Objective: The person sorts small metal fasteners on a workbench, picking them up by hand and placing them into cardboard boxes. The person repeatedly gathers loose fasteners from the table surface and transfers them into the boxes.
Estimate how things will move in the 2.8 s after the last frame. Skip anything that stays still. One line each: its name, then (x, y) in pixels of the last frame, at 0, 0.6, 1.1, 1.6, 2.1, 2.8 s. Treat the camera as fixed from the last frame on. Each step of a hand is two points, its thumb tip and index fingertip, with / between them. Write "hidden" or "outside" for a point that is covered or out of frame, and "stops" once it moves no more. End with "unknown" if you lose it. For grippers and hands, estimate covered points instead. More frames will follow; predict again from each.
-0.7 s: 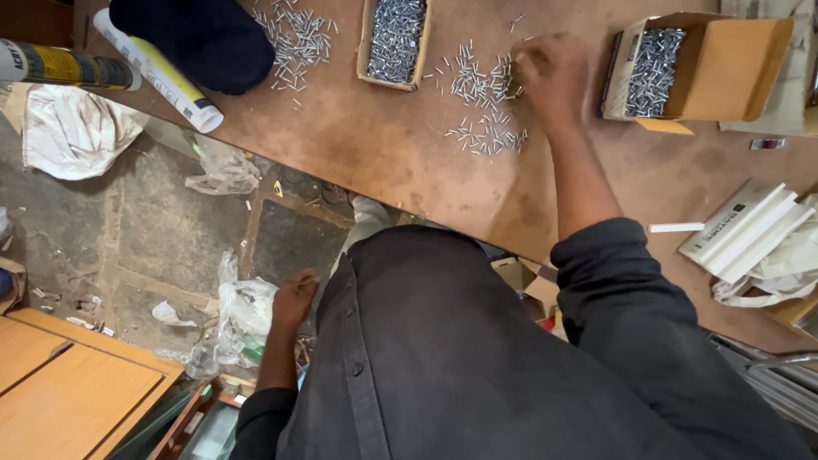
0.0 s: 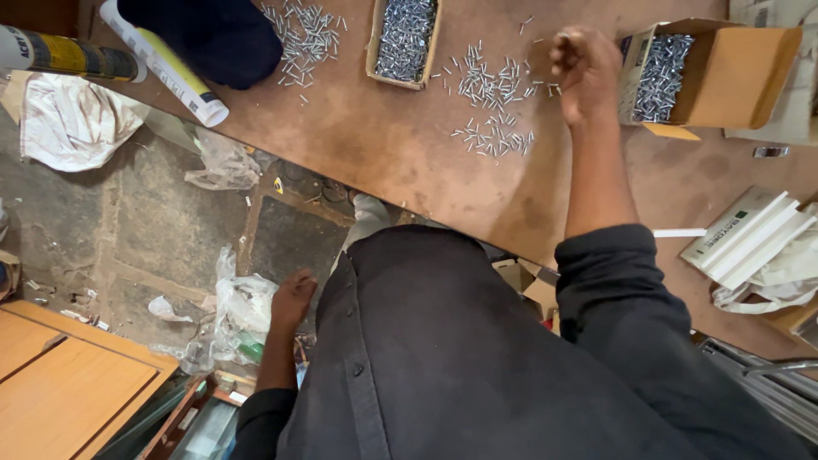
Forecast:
small bunch of silver screws: (564, 59) (531, 85) (527, 90) (524, 84) (550, 87) (511, 91)
right hand: (574, 38)/(570, 36) (520, 87)/(525, 74) (515, 88)/(517, 81) (517, 84)/(519, 81) (566, 69)/(561, 75) (506, 94)/(510, 90)

